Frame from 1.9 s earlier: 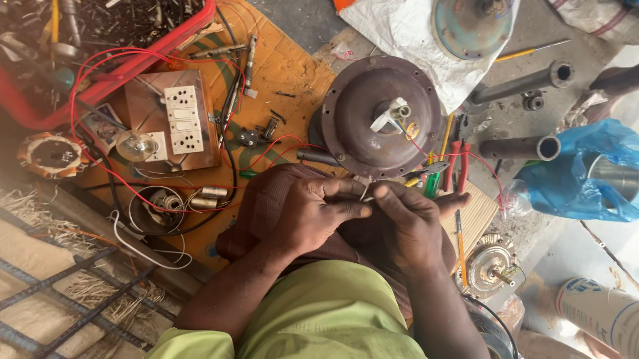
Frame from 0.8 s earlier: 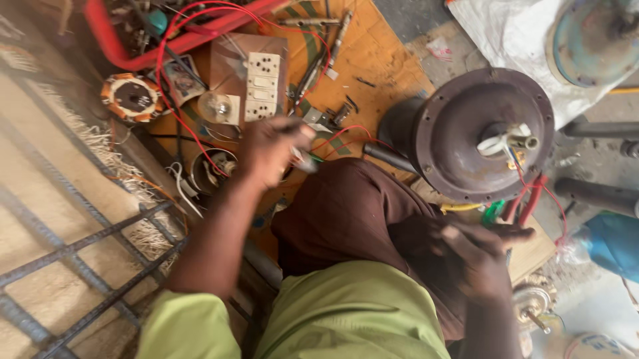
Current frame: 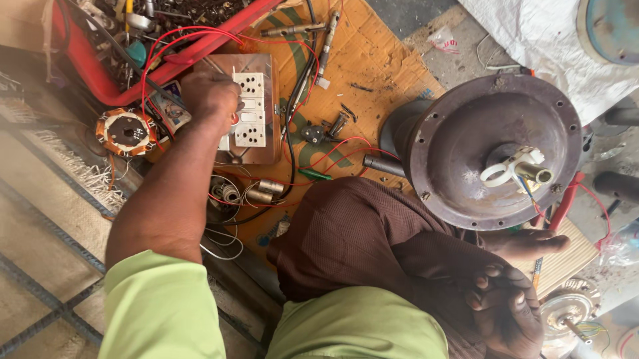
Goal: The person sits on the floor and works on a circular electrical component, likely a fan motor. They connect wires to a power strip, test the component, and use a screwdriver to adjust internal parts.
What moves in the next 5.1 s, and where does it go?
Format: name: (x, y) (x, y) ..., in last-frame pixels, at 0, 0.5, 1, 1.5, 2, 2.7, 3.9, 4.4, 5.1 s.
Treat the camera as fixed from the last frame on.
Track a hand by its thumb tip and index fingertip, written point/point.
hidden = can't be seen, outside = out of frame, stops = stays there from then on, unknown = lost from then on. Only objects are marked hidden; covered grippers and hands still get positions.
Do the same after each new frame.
silver cylindrical capacitor with wire leads: (233, 120) (233, 129) (233, 137) (235, 130) (236, 129) (239, 128) (240, 128) (327, 150) (431, 264)
left hand: (238, 83)/(236, 77) (242, 76)/(239, 70) (241, 93)/(239, 89) (234, 87)/(231, 81) (241, 85)/(238, 79) (243, 87)/(238, 76) (246, 76)/(242, 77) (309, 121)/(308, 119) (445, 218)/(450, 211)
right hand: (525, 295)/(512, 275) (527, 292)/(509, 267) (527, 295)/(516, 272) (531, 300)/(518, 277) (535, 306)/(522, 282) (535, 306)/(520, 281) (536, 310)/(522, 283) (428, 283)/(417, 280) (471, 218)/(467, 208)

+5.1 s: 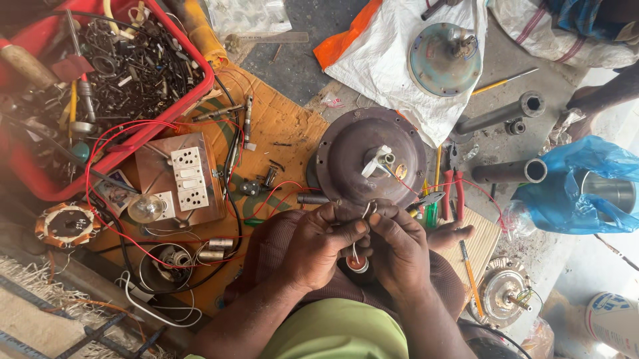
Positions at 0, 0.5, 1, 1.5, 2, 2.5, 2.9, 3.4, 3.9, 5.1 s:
silver cylindrical capacitor with wire leads: (356, 262) (343, 264) (359, 249) (371, 239) (333, 218) stops
silver cylindrical capacitor with wire leads: (221, 243) (221, 243) (221, 243) (221, 243) (232, 249) (225, 232) (282, 232) (308, 236) (342, 245) (296, 261)
left hand: (360, 225)/(363, 219) (358, 236)/(359, 232) (399, 243)/(398, 233) (206, 220)/(198, 217) (224, 240)/(226, 236) (227, 243)/(223, 231) (276, 243)/(280, 224) (279, 213)/(286, 216) (249, 189)/(258, 185) (305, 233)/(308, 224)
right hand: (380, 220)/(375, 213) (381, 229)/(372, 225) (364, 272)/(364, 259) (390, 232)/(387, 231) (377, 230)/(368, 231) (350, 255)/(342, 246) (295, 244)/(288, 215) (330, 226)/(314, 223) (361, 236)/(342, 232) (346, 216)/(342, 218)

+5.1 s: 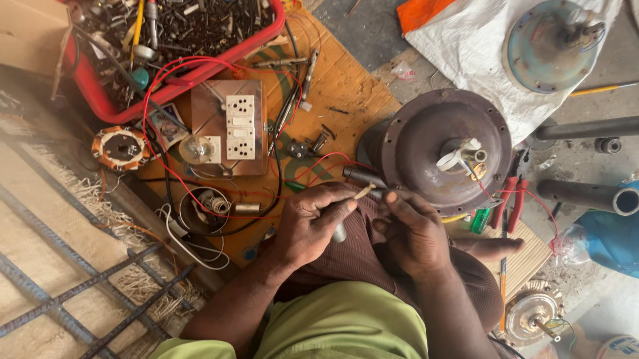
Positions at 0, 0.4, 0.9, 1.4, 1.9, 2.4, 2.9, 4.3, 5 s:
silver cylindrical capacitor with wire leads: (338, 232) (340, 229) (263, 194) (233, 144) (235, 140) (235, 146) (231, 148) (215, 148) (301, 158)
left hand: (351, 205)/(355, 197) (341, 193)/(348, 187) (255, 153)/(259, 155) (225, 102)/(228, 99) (219, 109)/(223, 105) (226, 112)/(231, 111) (231, 106)/(217, 98) (219, 106)/(215, 104) (291, 125)/(293, 129)
right hand: (396, 197)/(391, 198) (369, 196)/(362, 195) (412, 228)/(406, 228) (448, 268)/(435, 258) (447, 270)/(434, 261) (447, 272)/(435, 262) (447, 275)/(436, 265) (450, 285)/(439, 274) (389, 247)/(383, 259)

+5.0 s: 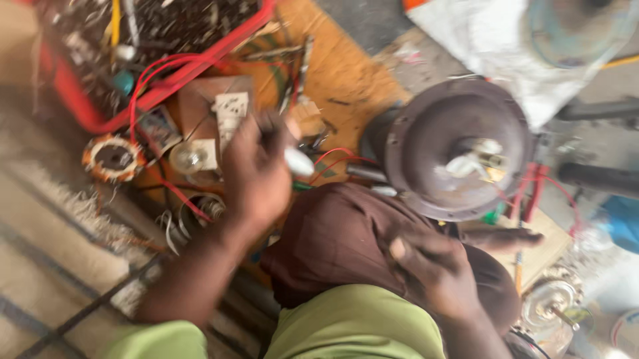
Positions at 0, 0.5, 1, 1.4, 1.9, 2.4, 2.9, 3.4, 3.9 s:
silver cylindrical capacitor with wire leads: (298, 162) (384, 208) (378, 211) (392, 247) hidden hidden hidden (372, 257) (321, 208)
left hand: (285, 125)/(288, 129) (384, 192)/(382, 187) (379, 194)/(377, 189) (408, 226)/(403, 223) (425, 246)/(432, 239) (414, 270)/(414, 266) (423, 279)/(422, 278) (423, 225)/(418, 228) (387, 162)/(389, 166)
right hand: (397, 248)/(392, 260) (407, 192)/(396, 193) (408, 202)/(405, 194) (514, 257)/(520, 231) (439, 275)/(446, 243) (443, 278)/(437, 267) (461, 291)/(457, 283) (480, 263)/(497, 238) (486, 266)/(485, 270)

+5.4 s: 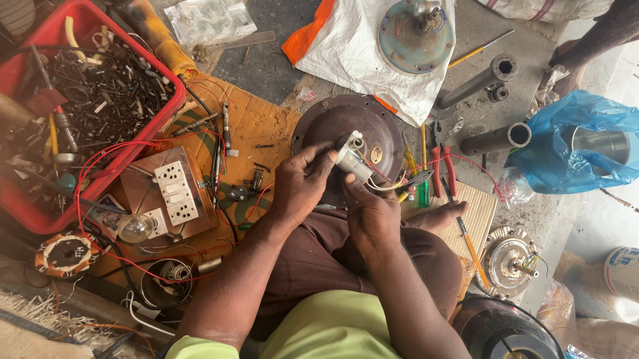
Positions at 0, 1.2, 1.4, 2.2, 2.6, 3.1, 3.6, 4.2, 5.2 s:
silver cylindrical capacitor with wire leads: (353, 165) (347, 167) (351, 162) (355, 172) (353, 171) (348, 158) (340, 151) (338, 146) hidden
left hand: (333, 155)/(332, 145) (327, 152)/(321, 176) (325, 152)/(322, 173) (335, 168)/(341, 160) (336, 170)/(339, 164) (341, 162)/(335, 149) (336, 159)/(326, 145) (332, 147)/(328, 124) (360, 170)/(375, 171)
right hand: (354, 178)/(364, 162) (361, 175)/(356, 162) (371, 158)/(356, 151) (358, 185)/(369, 176) (349, 187)/(361, 169) (353, 174)/(361, 160) (348, 167)/(350, 171) (401, 178)/(399, 170) (389, 175)/(389, 180)

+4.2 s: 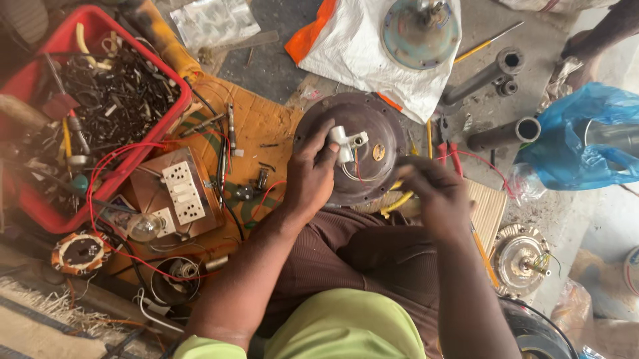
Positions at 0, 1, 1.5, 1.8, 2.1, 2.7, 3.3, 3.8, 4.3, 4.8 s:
left hand: (335, 145)/(331, 121) (363, 168)/(380, 169) (376, 170)/(386, 168) (384, 174)/(384, 171) (385, 182)/(382, 168) (385, 184)/(391, 168) (380, 169)/(383, 170) (381, 171)/(382, 171) (383, 166)/(385, 163) (383, 167)/(384, 164)
right hand: (405, 175)/(404, 167) (393, 173)/(393, 178) (421, 188)/(422, 177) (395, 182)/(401, 167) (401, 172)/(402, 159) (390, 173)/(399, 174) (401, 177)/(396, 168) (398, 179)/(398, 173) (415, 172)/(404, 165) (405, 171)/(396, 169)

